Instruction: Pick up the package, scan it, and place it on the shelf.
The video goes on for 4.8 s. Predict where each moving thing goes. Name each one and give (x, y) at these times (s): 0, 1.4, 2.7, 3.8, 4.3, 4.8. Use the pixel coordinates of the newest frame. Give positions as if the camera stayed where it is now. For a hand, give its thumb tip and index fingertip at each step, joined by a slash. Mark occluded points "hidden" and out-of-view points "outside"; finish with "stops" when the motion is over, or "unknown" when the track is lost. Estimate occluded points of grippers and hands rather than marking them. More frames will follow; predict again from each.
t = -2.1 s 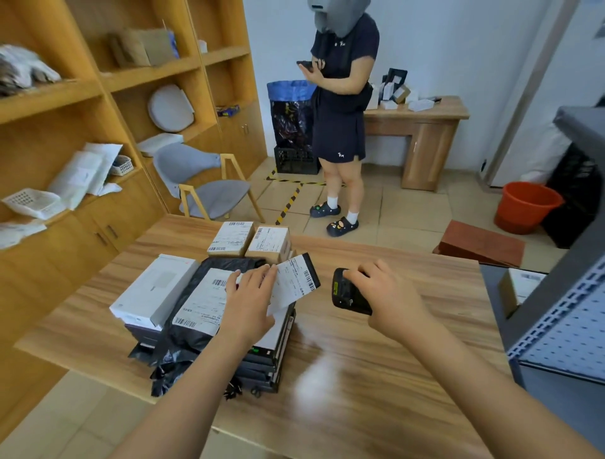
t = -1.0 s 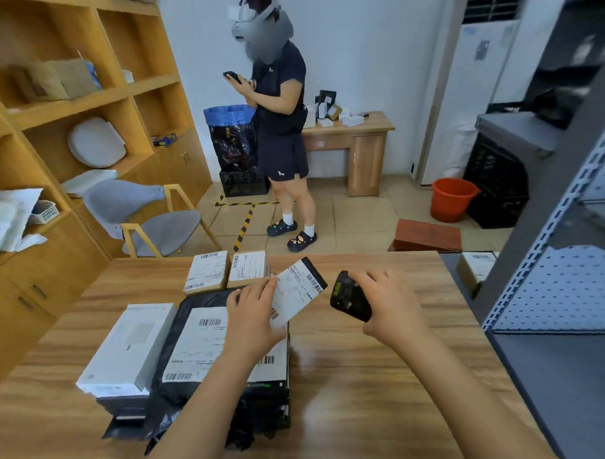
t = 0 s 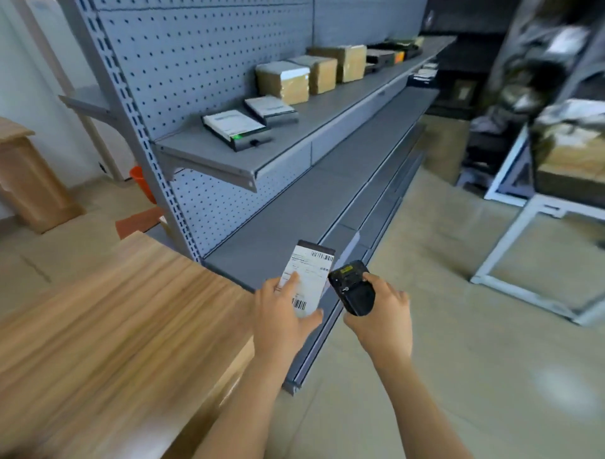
black handheld scanner: (354, 289) (481, 154) (489, 79) (427, 34) (422, 37) (438, 35)
flat black box with white label: (305, 278) (455, 144) (472, 74) (429, 29) (428, 33) (441, 31)
left hand: (323, 311)/(295, 274) (459, 161)/(450, 145) (477, 85)/(469, 75) (426, 39)/(418, 33) (422, 39)/(414, 38) (442, 41)/(434, 38)
right hand: (354, 311)/(366, 274) (476, 164)/(491, 149) (486, 86)/(493, 74) (428, 41)/(426, 31) (426, 43)/(421, 34) (442, 43)/(435, 30)

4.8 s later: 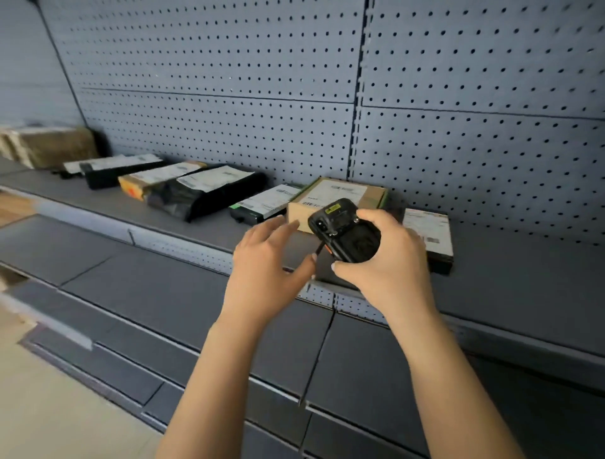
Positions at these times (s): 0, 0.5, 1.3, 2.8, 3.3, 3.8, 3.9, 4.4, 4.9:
black handheld scanner: (346, 232) (57, 269) outside outside outside outside outside outside outside
left hand: (312, 255)/(298, 224) (15, 313)/outside outside outside outside outside outside outside outside
right hand: (335, 265)/(352, 211) (44, 305)/(62, 251) outside outside outside outside outside outside outside

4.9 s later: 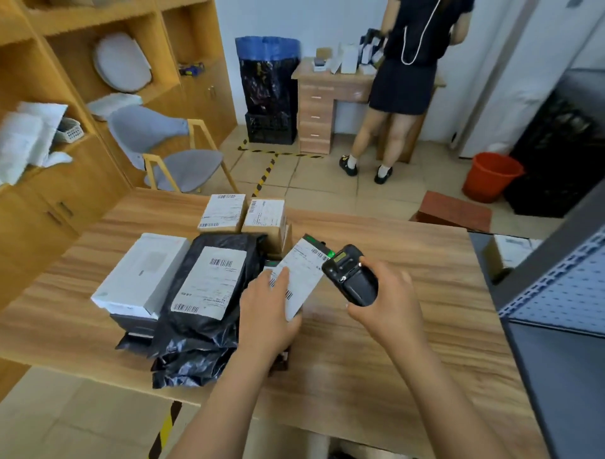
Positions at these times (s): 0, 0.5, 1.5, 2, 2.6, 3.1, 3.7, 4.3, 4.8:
black handheld scanner: (352, 275) (392, 321) outside hidden hidden hidden hidden hidden hidden
flat black labeled box with green corner: (300, 274) (312, 280) outside hidden hidden hidden hidden hidden hidden
left hand: (302, 306)/(284, 263) (272, 320)/(294, 270) outside unknown
right hand: (351, 307)/(358, 259) (404, 343)/(381, 284) outside unknown

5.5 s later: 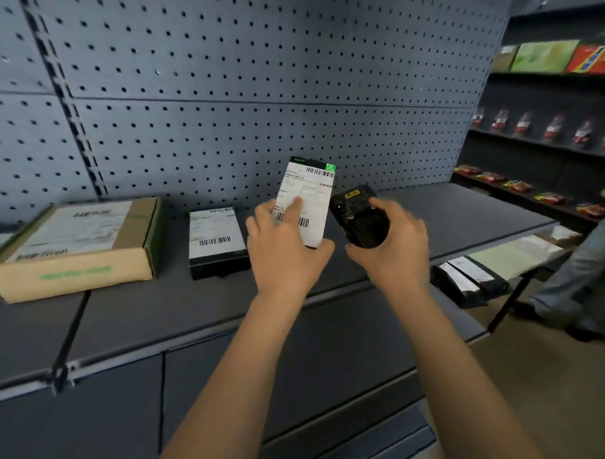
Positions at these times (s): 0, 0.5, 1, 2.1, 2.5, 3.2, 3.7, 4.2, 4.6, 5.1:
black handheld scanner: (361, 219) (329, 208) (324, 211) hidden hidden hidden hidden hidden hidden hidden
flat black labeled box with green corner: (305, 202) (285, 211) (303, 234) hidden hidden hidden hidden hidden hidden hidden
left hand: (325, 239)/(296, 196) (307, 226)/(276, 207) (310, 245)/(268, 223) unknown
right hand: (348, 248)/(371, 202) (328, 232)/(330, 194) (327, 239)/(320, 194) unknown

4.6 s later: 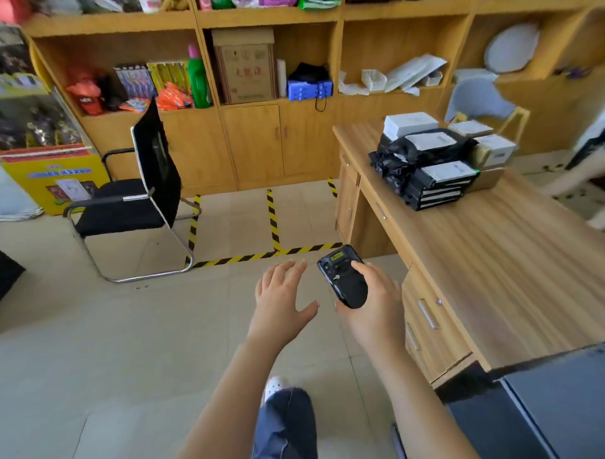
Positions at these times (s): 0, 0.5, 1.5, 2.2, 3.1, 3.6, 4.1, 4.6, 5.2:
black handheld scanner: (344, 276) (377, 184) (484, 183) (508, 176) (533, 188) (475, 240) (438, 341) outside hidden
flat black labeled box with green corner: (447, 172) (447, 172) (452, 169) (474, 167) (501, 162) (483, 215) (477, 318) outside hidden
left hand: (319, 296)/(304, 255) (349, 190)/(350, 162) (450, 184)/(451, 167) (451, 177)/(471, 163) (479, 179)/(496, 160) (449, 219)/(481, 210) (432, 305)/(480, 309) outside unknown
right hand: (336, 303)/(355, 264) (366, 200)/(388, 176) (470, 197)/(492, 180) (509, 189)/(516, 165) (512, 196)/(553, 186) (453, 238)/(491, 245) (411, 327)/(448, 355) outside unknown

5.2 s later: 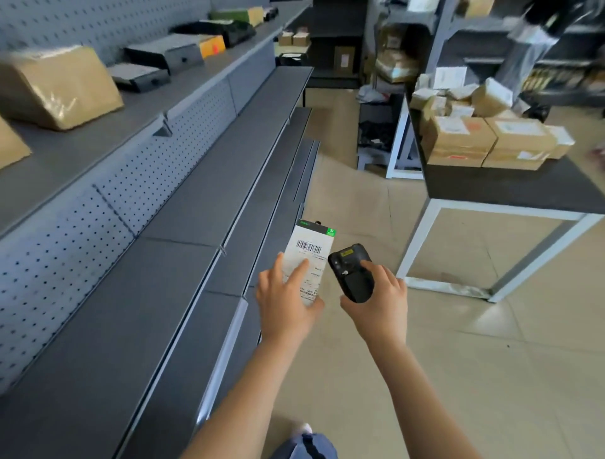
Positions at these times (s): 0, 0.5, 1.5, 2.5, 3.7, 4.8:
black handheld scanner: (354, 274) (363, 185) (371, 87) (336, 21) outside (325, 24)
flat black labeled box with green corner: (306, 260) (330, 177) (350, 84) (321, 17) (272, 4) hidden
left hand: (318, 297)/(306, 260) (337, 201)/(329, 178) (355, 98)/(349, 84) (329, 29)/(320, 18) (276, 4)/(265, 2) (336, 37)/(336, 29)
right hand: (348, 297)/(363, 262) (359, 199)/(370, 177) (368, 95)/(375, 81) (336, 29)/(338, 17) (282, 5)/outside (333, 35)/(322, 19)

